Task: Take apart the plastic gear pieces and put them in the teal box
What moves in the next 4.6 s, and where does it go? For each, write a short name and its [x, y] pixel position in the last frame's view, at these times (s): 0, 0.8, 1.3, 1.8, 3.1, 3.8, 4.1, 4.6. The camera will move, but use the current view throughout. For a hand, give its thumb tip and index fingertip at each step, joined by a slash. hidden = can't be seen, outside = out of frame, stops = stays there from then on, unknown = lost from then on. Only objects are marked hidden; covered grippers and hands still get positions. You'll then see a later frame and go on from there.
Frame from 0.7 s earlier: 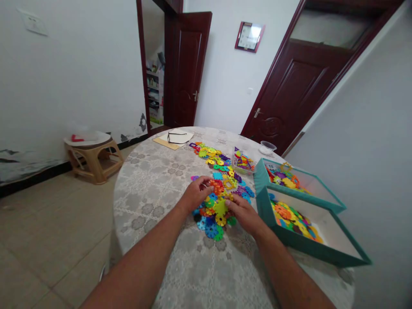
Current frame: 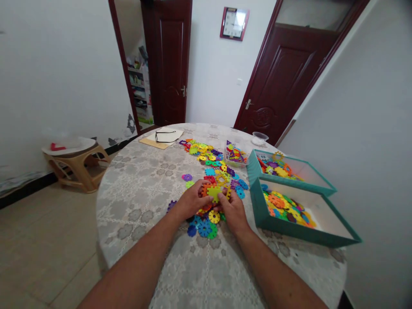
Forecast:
yellow-green square gear piece: [214, 192] [207, 190] [198, 186] [198, 187] [200, 188] [212, 192] [217, 194] hidden
red and magenta gear pieces: hidden [222, 198] [224, 192] [226, 194] [232, 190] [213, 199] [221, 201] [269, 161]
left hand: [212, 198]/[211, 185] [209, 194]/[209, 182] [201, 185]/[199, 178] [202, 188]/[201, 178] [207, 185]/[204, 179] [214, 205]/[216, 184] [215, 204]/[216, 184] [204, 185]/[204, 179]
right hand: [218, 192]/[220, 194] [227, 193]/[221, 196] [235, 195]/[230, 189] [232, 193]/[227, 193] [233, 189]/[233, 184] [215, 200]/[215, 187] [223, 202]/[220, 190] [278, 158]/[284, 151]

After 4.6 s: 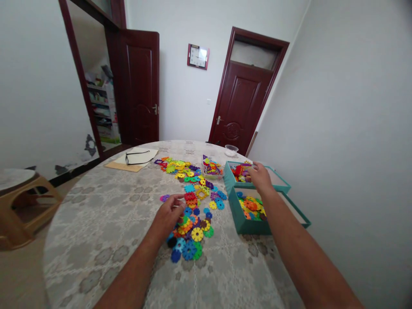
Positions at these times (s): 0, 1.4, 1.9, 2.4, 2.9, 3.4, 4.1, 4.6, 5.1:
dark purple square gear piece: hidden [198, 227] [202, 221] [207, 212] [207, 210] [199, 219] [246, 175] stops
left hand: [186, 204]/[185, 198] [183, 219]/[191, 215] [192, 240]/[196, 221] [189, 223]/[191, 221] [187, 208]/[188, 206] [189, 219]/[199, 215] [159, 199]/[162, 193] [159, 208]/[166, 204] [172, 241]/[175, 235]
right hand: [247, 168]/[250, 162] [202, 231]/[200, 216] [203, 226]/[204, 215] [207, 219]/[209, 207] [206, 218]/[210, 205] [204, 220]/[205, 211] [244, 182]/[241, 175] [183, 249]/[177, 236] [195, 236]/[192, 232]

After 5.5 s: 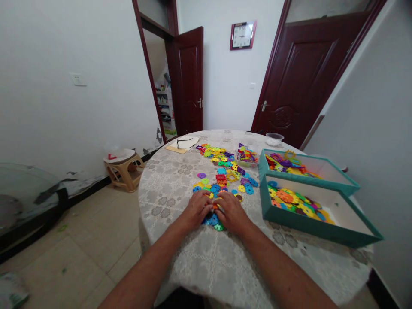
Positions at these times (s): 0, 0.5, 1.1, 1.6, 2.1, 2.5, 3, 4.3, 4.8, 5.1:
bunch of orange gear pieces: [216, 206] [220, 201] [213, 209] [221, 197] [222, 197] [221, 198] [221, 196] [236, 190] [222, 202] [222, 204]
left hand: [211, 207]/[213, 207] [197, 208]/[198, 199] [207, 207]/[210, 202] [195, 184]/[198, 181] [200, 190]/[199, 186] [202, 195]/[200, 188] [202, 190]/[205, 189] [221, 186]/[224, 179] [221, 184]/[220, 180] [221, 183]/[220, 180]
right hand: [216, 208]/[213, 205] [226, 201]/[221, 199] [217, 208]/[213, 207] [225, 198]/[224, 197] [226, 198]/[225, 198] [225, 199]/[224, 199] [225, 199]/[224, 199] [236, 189]/[235, 188] [225, 204]/[222, 196] [225, 204]/[225, 202]

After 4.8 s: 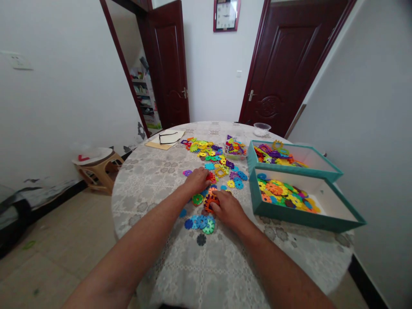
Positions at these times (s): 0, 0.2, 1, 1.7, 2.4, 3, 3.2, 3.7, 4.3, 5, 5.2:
bunch of orange gear pieces: [210, 202] [210, 204] [211, 205] [211, 204] [217, 197] [216, 198] [219, 200] hidden hidden hidden hidden
red square gear pieces: [210, 178] [211, 178] [212, 178] [204, 173] [203, 186] [205, 187] [209, 190] [212, 195] [289, 152] [285, 160] [285, 160]
left hand: [209, 182]/[208, 178] [209, 180]/[208, 178] [213, 183]/[214, 171] [205, 178]/[208, 168] [210, 193]/[210, 179] [211, 190]/[211, 178] [216, 192]/[215, 178] [219, 205]/[217, 180] [178, 169]/[186, 173] [181, 170]/[188, 175] [190, 179]/[195, 176]
right hand: [214, 204]/[211, 196] [214, 204]/[214, 201] [213, 205]/[212, 202] [216, 207]/[211, 201] [217, 197]/[217, 188] [216, 188]/[215, 188] [218, 187]/[215, 187] [212, 192]/[212, 189] [289, 150]/[296, 145] [215, 183]/[209, 176] [217, 185]/[205, 174]

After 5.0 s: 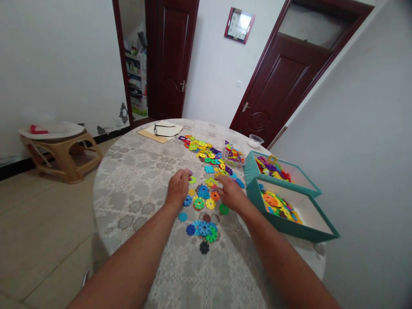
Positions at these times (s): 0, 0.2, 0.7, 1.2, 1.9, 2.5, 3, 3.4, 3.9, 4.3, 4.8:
yellow square frame piece: [221, 176] [221, 176] [221, 176] [221, 176] [221, 176] [216, 178] [214, 178] [196, 179] stops
grey gear piece: hidden hidden hidden [207, 187] [207, 184] [197, 180] [193, 182] hidden hidden hidden hidden
left hand: [187, 170]/[191, 176] [194, 181]/[198, 177] [198, 196]/[207, 183] [199, 189]/[210, 183] [203, 184]/[206, 183] [200, 178]/[200, 173] [196, 181]/[195, 174] [199, 179]/[198, 174] [195, 181]/[193, 173] [198, 181]/[195, 173] [196, 185]/[196, 174]
right hand: [219, 188]/[213, 180] [217, 189]/[206, 176] [221, 192]/[213, 183] [225, 190]/[223, 192] [220, 190]/[216, 185] [216, 181]/[213, 177] [215, 182]/[212, 176] [199, 190]/[194, 188] [222, 184]/[220, 177] [218, 184]/[220, 179] [221, 183]/[221, 181]

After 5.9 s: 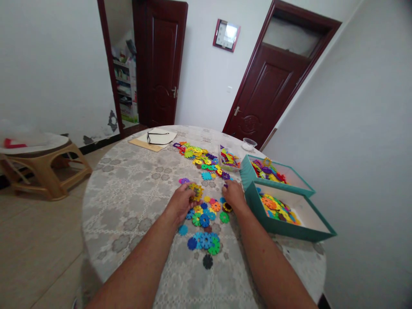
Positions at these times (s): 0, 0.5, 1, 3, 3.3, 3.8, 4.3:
violet square gear piece: [226, 185] [227, 188] [225, 199] [195, 191] [194, 191] [195, 190] hidden
dark purple frame piece: [225, 175] [225, 175] [225, 175] hidden [225, 174] [203, 188] [201, 190]
left hand: [196, 195]/[196, 184] [197, 195]/[196, 185] [197, 195]/[197, 185] [194, 190]/[195, 183] [194, 189]/[195, 184] [198, 188]/[196, 183] [199, 183]/[198, 184]
right hand: [226, 187]/[226, 183] [228, 192]/[226, 185] [225, 192]/[224, 197] unknown

